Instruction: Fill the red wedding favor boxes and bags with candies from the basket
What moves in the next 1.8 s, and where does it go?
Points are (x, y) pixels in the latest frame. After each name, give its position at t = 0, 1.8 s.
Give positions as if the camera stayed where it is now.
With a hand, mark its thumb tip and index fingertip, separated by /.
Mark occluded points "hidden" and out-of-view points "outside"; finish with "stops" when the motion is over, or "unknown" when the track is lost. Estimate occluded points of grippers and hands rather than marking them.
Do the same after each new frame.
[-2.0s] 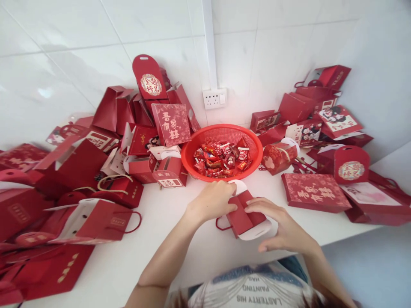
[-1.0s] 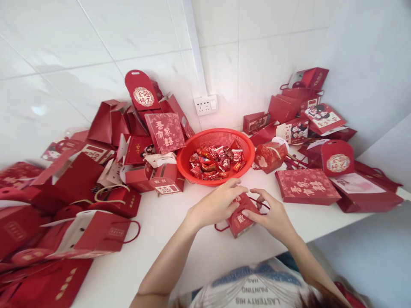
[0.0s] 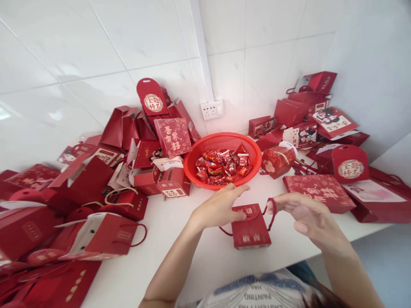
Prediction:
red favor box with gold characters and cord handles: (250, 227) outside
left hand: (246, 216)/(249, 189) outside

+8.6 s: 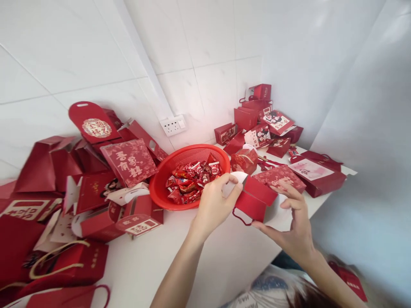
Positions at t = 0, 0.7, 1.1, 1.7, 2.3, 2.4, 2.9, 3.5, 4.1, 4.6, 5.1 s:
red favor box with white interior and rounded flaps: (254, 198) (232, 241) (231, 243) (224, 245) (211, 228) stops
left hand: (239, 184)/(240, 186) (216, 235)/(224, 208) (213, 228)/(221, 227) (207, 262)/(210, 225) (196, 239)/(193, 214) (195, 241)/(192, 215) (172, 195)/(177, 194) (195, 198)/(184, 174) (192, 192)/(184, 173) (189, 180)/(182, 172) (187, 169)/(184, 168)
right hand: (256, 217)/(280, 209) (249, 226)/(248, 236) (256, 242)/(241, 253) (241, 245)/(232, 209) (226, 228)/(222, 200) (228, 225)/(223, 198) (206, 169)/(202, 164) (198, 183)/(187, 167) (195, 172)/(193, 168) (194, 163)/(194, 159) (189, 156)/(190, 154)

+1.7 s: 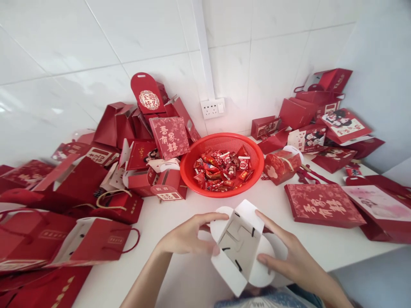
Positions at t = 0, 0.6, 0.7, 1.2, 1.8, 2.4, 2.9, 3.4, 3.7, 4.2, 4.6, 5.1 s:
red favor box with white interior and rounded flaps: (240, 246) (231, 224) stops
left hand: (219, 254)/(228, 219) (212, 226)/(213, 201) (210, 227)/(212, 201) (199, 178)/(202, 177) (217, 185)/(211, 159) (215, 179)/(211, 158) (215, 166)/(209, 157) (216, 155)/(212, 153) (214, 157)/(214, 150) (210, 160)/(214, 152) (206, 153)/(211, 148) (200, 153)/(209, 150)
right hand: (257, 253)/(254, 211) (244, 228)/(245, 198) (246, 226)/(247, 196) (236, 161)/(233, 154) (222, 172)/(215, 152) (221, 160)/(221, 156) (223, 150)/(224, 146) (220, 142)/(221, 141) (220, 141)/(222, 143) (223, 143)/(221, 144) (223, 137)/(223, 140) (222, 134)/(222, 138)

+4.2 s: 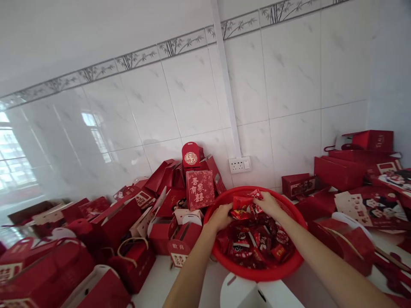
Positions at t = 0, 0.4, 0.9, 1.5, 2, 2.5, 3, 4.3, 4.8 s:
bunch of red and white wrapped candies: (257, 195) (259, 193) (257, 192) (257, 199) (264, 196) (261, 199) (261, 204) (252, 203) (252, 199)
red snack packet with yellow logo: (241, 208) (244, 202) (241, 203) (240, 208) (246, 207) (255, 220) stops
left hand: (238, 219)/(243, 209) (233, 209)/(239, 204) (228, 208)/(237, 206) (229, 208)/(234, 214) (231, 217)/(236, 222) (234, 233)/(238, 227) (234, 218)/(238, 210) (246, 205)/(244, 200) (238, 207)/(235, 204)
right hand: (253, 200)/(251, 201) (252, 192)/(252, 196) (251, 190)/(252, 193) (246, 205)/(248, 206) (253, 195)/(258, 201) (256, 188)/(260, 194) (254, 188)/(258, 195) (247, 208)/(246, 202) (251, 195)/(253, 193)

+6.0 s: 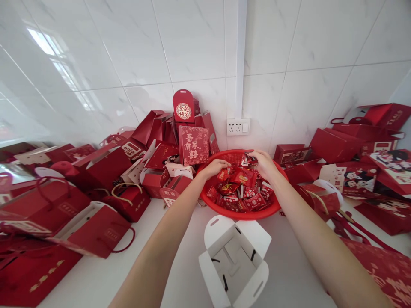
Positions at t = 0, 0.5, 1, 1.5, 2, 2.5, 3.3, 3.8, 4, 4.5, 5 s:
bunch of red and white wrapped candies: (248, 160) (247, 161) (247, 162) (247, 162) (249, 162) (239, 161) (236, 162) (241, 149) (242, 149) (244, 154) (243, 156)
left hand: (230, 166)/(230, 168) (226, 166)/(228, 166) (228, 174)/(226, 171) (228, 177)/(226, 174) (232, 163)/(231, 159) (237, 168)/(233, 159) (232, 163)/(232, 160) (232, 150)/(231, 147) (229, 149)/(225, 147) (232, 154)/(230, 152) (230, 157)/(232, 154)
right hand: (246, 154)/(250, 154) (245, 155)/(248, 154) (244, 156)/(245, 154) (245, 156)/(246, 154) (248, 155)/(250, 156) (234, 163)/(236, 163) (234, 159)/(241, 162) (239, 144)/(243, 150) (241, 145)/(243, 152) (242, 151)/(243, 156) (241, 153)/(243, 156)

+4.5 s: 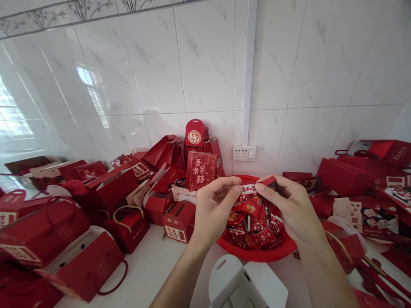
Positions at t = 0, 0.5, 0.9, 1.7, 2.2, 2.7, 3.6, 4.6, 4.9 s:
bunch of red and white wrapped candies: (256, 187) (255, 188) (258, 188) (256, 185) (252, 190) (265, 189) (304, 184) (291, 185) (291, 185)
left hand: (245, 187)/(242, 184) (243, 189)/(244, 186) (251, 199)/(248, 187) (248, 191)/(245, 182) (243, 181)/(239, 203) (240, 184)/(242, 197) (236, 211)/(235, 211) (227, 230)/(229, 227) (236, 226)/(235, 221)
right hand: (255, 184)/(255, 188) (253, 185)/(254, 188) (256, 184)/(259, 192) (257, 187)/(260, 191) (253, 190)/(251, 180) (262, 183)/(266, 177) (303, 175)/(308, 167) (290, 174)/(289, 168) (290, 175)/(291, 168)

